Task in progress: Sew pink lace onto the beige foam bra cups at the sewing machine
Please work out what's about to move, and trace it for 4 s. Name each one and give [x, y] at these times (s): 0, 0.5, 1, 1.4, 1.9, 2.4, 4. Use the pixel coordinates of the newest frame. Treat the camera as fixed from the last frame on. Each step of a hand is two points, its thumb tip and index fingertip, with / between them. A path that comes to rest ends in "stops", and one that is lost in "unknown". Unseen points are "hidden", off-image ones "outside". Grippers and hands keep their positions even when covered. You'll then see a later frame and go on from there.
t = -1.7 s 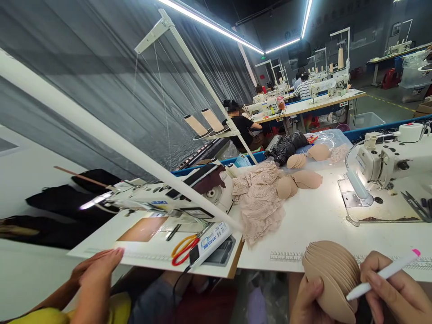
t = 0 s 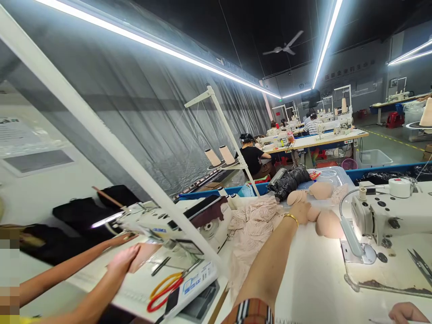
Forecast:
white marking pen with pink end: hidden [411, 316] [390, 296] [390, 296] [390, 296] [390, 296] hidden
stack of beige foam bra cups: [309, 213] [320, 285] [318, 295] [314, 295] [315, 293] [317, 300] [319, 289]
left hand: [318, 212]/[314, 206] [305, 298]/[318, 272] [296, 319]/[297, 270] [303, 305]/[299, 300] [266, 287]/[268, 265] [296, 301]/[300, 286] [290, 286]/[296, 294]

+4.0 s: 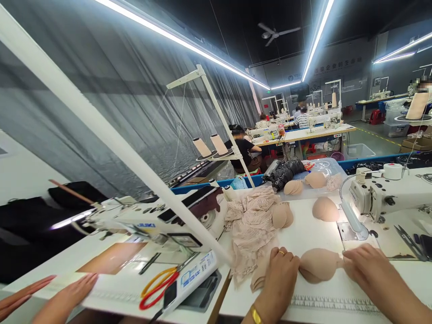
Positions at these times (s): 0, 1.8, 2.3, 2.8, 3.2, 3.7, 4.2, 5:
white marking pen with pink end: hidden [392, 281] [387, 322] [412, 308] [394, 295] [396, 298] [396, 304] [394, 307]
stack of beige foam bra cups: [319, 265] outside outside outside outside outside stops
left hand: [290, 266]/[297, 273] outside/[330, 308] outside/[358, 322] outside/[341, 309] outside/[333, 311] outside/[337, 317] outside/[335, 318] outside/[336, 323]
right hand: [353, 265]/[343, 261] [382, 266]/[373, 268] outside/[380, 307] [401, 296]/[393, 305] [398, 279]/[389, 304] [397, 278]/[391, 310] [397, 285]/[394, 322] [396, 286]/[387, 318]

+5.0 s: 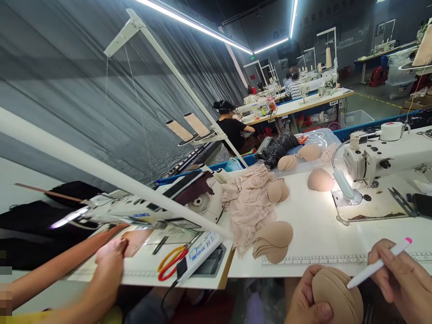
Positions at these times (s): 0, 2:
white marking pen with pink end: [379, 264] [376, 244]
stack of beige foam bra cups: [336, 295] [324, 276]
left hand: [328, 315]/[327, 275] [317, 303]/[318, 244]
right hand: [382, 245]/[372, 270] [373, 235]/[365, 248]

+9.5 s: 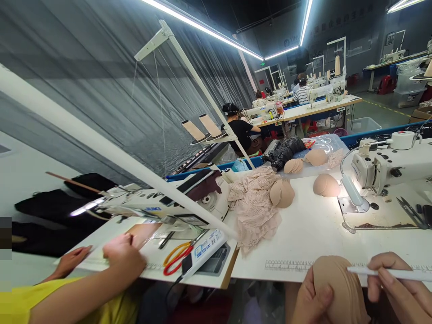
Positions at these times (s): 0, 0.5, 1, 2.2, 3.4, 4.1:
fanned stack of beige foam bra cups: [337, 290] [337, 267] [326, 277] [328, 280] [328, 280] [302, 182]
left hand: [332, 298]/[336, 268] [314, 279]/[327, 260] [311, 280]/[318, 246] [315, 286]/[320, 248] [321, 286]/[323, 249] [311, 181]/[303, 177]

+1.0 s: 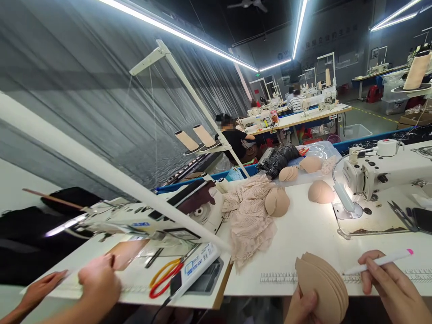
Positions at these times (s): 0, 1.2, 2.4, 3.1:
white marking pen with pink end: [378, 262] [371, 268] hidden hidden
fanned stack of beige foam bra cups: [323, 288] [325, 291] [324, 291] [297, 190]
left hand: [308, 293]/[314, 256] [312, 299]/[317, 257] [317, 298]/[320, 258] [306, 189]/[298, 185]
right hand: [369, 258]/[363, 271] [366, 260]/[362, 281] unknown

